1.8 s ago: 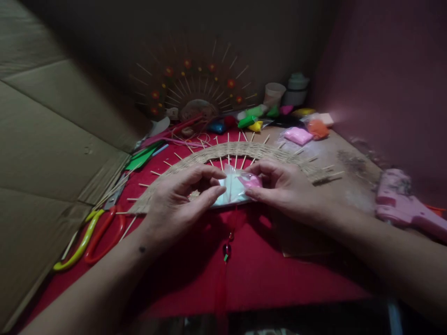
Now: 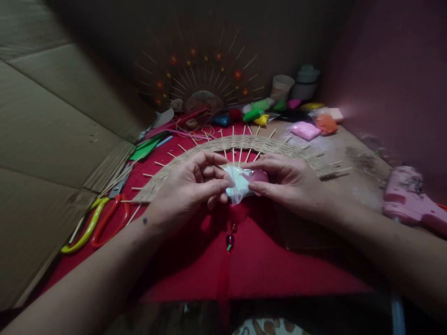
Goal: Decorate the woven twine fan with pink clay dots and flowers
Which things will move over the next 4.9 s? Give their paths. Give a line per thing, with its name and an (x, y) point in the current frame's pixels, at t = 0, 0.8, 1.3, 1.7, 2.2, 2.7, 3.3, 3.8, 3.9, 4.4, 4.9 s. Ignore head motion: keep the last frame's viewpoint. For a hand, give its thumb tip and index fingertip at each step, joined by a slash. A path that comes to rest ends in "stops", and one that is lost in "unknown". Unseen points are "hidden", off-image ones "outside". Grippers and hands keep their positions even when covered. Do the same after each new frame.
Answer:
small clear plastic bag of pink clay: (247, 181) (248, 196) (247, 190) (241, 184) (243, 179) (242, 180) (241, 186) (243, 187) (243, 188) (238, 217) (250, 232)
left hand: (234, 182)/(226, 164) (240, 198)/(235, 177) (243, 202)/(246, 189) (236, 195)/(239, 199) (233, 186)/(233, 189) (231, 182)/(241, 175) (235, 189)/(244, 189) (239, 191)/(249, 187) (238, 191)/(240, 193) (222, 172)/(224, 170) (218, 172)/(225, 168)
right hand: (251, 184)/(240, 174) (261, 193)/(271, 209) (258, 192)/(267, 209) (263, 183)/(256, 169) (247, 184)/(242, 169) (248, 186)/(236, 176) (243, 193)/(231, 192) (243, 192)/(228, 192) (244, 190)/(237, 199) (251, 212)/(243, 213) (261, 224)/(236, 215)

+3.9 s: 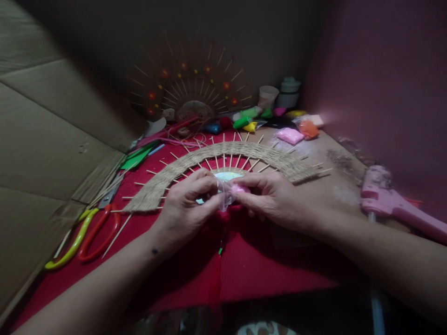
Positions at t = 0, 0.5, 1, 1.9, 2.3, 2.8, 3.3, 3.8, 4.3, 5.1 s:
small clear plastic bag of pink clay: (231, 192) (228, 220) (240, 234) (235, 234) (235, 233) (239, 215) (287, 131) (271, 148) (266, 152) (253, 166)
small pink clay dot: hidden (203, 178) (206, 177) (203, 172) (203, 169) (210, 174) hidden hidden hidden (229, 191)
left hand: (227, 195)/(229, 197) (210, 177)/(212, 175) (207, 178)/(213, 173) (207, 170)/(202, 168) (207, 170)/(204, 171) (212, 174)/(215, 169) (228, 176)/(227, 179) (225, 177)/(231, 174) (225, 180)/(230, 175) (215, 170)/(220, 166)
right hand: (232, 194)/(226, 203) (241, 215)/(233, 217) (250, 226)/(227, 219) (252, 229)/(233, 227) (251, 231)/(239, 229) (252, 219)/(245, 212) (298, 138)/(286, 132) (278, 152)/(285, 157) (275, 156)/(271, 158) (259, 171)/(256, 167)

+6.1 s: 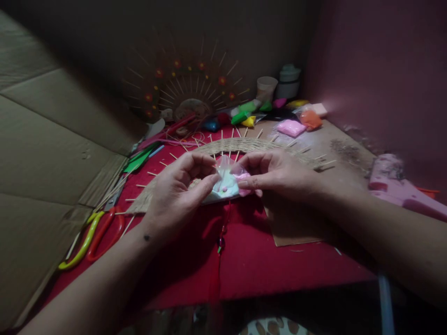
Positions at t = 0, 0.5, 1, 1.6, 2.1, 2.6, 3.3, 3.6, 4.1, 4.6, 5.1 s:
small clear plastic bag of pink clay: (233, 175) (234, 175) (232, 177) (229, 182) (230, 179) (230, 178) (231, 182) (231, 182) (231, 179) (233, 181) (234, 185)
left hand: (222, 178)/(217, 166) (214, 178)/(218, 171) (209, 182)/(222, 182) (221, 182)/(217, 199) (227, 187)/(228, 175) (223, 184)/(226, 173) (223, 185)/(226, 175) (222, 185)/(224, 176) (222, 186)/(230, 175) (228, 189)/(237, 175) (234, 189)/(237, 182)
right hand: (234, 184)/(234, 179) (238, 184)/(236, 177) (238, 180)/(237, 173) (238, 187)/(235, 174) (237, 173)/(243, 173) (241, 168)/(250, 172) (240, 170)/(247, 176) (238, 171)/(247, 179) (244, 162)/(251, 173) (243, 165)/(251, 173) (241, 169)/(247, 176)

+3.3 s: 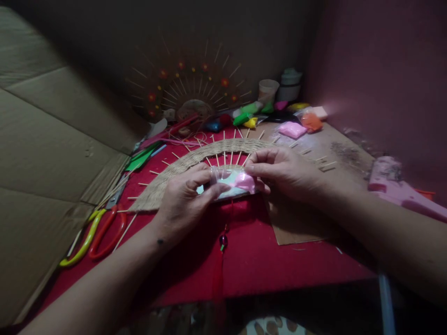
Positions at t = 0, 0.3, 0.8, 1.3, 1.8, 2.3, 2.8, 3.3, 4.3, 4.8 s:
small clear plastic bag of pink clay: (235, 181) (234, 181) (234, 178) (237, 180) (237, 184) (235, 181) (238, 189) (245, 177) (250, 172) (251, 171)
small pink clay dot: hidden hidden hidden hidden hidden hidden hidden (205, 169) (206, 169) (192, 159)
left hand: (226, 183)/(229, 174) (226, 184)/(228, 175) (225, 185)/(233, 175) (232, 188)/(240, 174) (237, 188)/(241, 182) (229, 183)/(228, 182) (236, 195)/(235, 200) (208, 169)/(206, 170) (208, 170)/(212, 163) (195, 151)/(198, 165)
right hand: (244, 169)/(251, 175) (242, 170)/(251, 178) (247, 162)/(254, 172) (246, 164)/(254, 173) (244, 169)/(251, 175) (244, 162)/(248, 168) (234, 190)/(237, 185) (243, 174)/(244, 169) (251, 166)/(249, 164) (252, 166)/(252, 164)

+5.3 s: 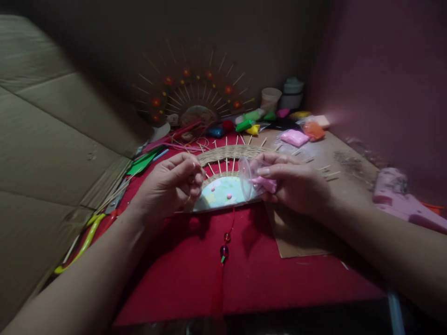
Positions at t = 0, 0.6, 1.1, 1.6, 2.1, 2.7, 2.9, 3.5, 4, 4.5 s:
small clear plastic bag of pink clay: (256, 180) (256, 177) (256, 178) (257, 178) (257, 177) (255, 176) (252, 176) (248, 180) (244, 191) (239, 193)
small pink clay dot: (196, 165) (199, 168) (214, 174) hidden hidden (223, 186) stops
left hand: (201, 163)/(196, 169) (202, 168)/(197, 168) (215, 174)/(214, 173) (226, 182)/(230, 187) (223, 180)/(231, 172) (216, 175)/(220, 170) (224, 182)/(228, 174) (229, 183)/(234, 173) (225, 189)/(236, 190) (232, 193)/(231, 196)
right hand: (257, 172)/(259, 172) (257, 171)/(256, 170) (259, 172)/(259, 171) (259, 172)/(259, 171) (260, 171)/(258, 169) (256, 171)/(255, 169) (254, 174)/(252, 169) (246, 184)/(244, 175) (248, 190)/(241, 178) (242, 191)/(239, 186)

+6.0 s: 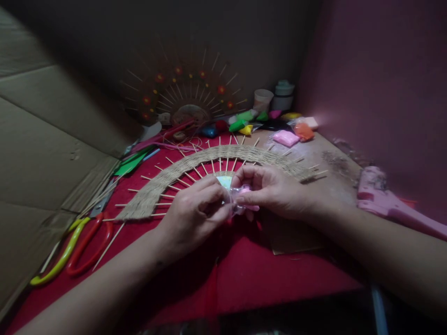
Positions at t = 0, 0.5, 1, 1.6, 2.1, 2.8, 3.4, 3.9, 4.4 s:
small clear plastic bag of pink clay: (239, 200) (239, 191) (238, 192) (240, 192) (239, 189) (236, 189) (235, 193) (232, 191) (231, 191)
left hand: (232, 202)/(230, 210) (209, 173)/(207, 181) (207, 176)/(199, 176) (202, 168)/(199, 174) (210, 182)/(211, 184) (225, 192)/(228, 193) (229, 194)/(234, 193) (229, 198)/(238, 191) (230, 198)/(236, 188)
right hand: (232, 201)/(236, 191) (238, 191)/(238, 177) (238, 191)/(239, 178) (240, 189)/(241, 178) (241, 186)/(242, 176) (237, 184)/(239, 181) (234, 186)/(233, 185) (235, 191)/(227, 176) (233, 192)/(228, 178)

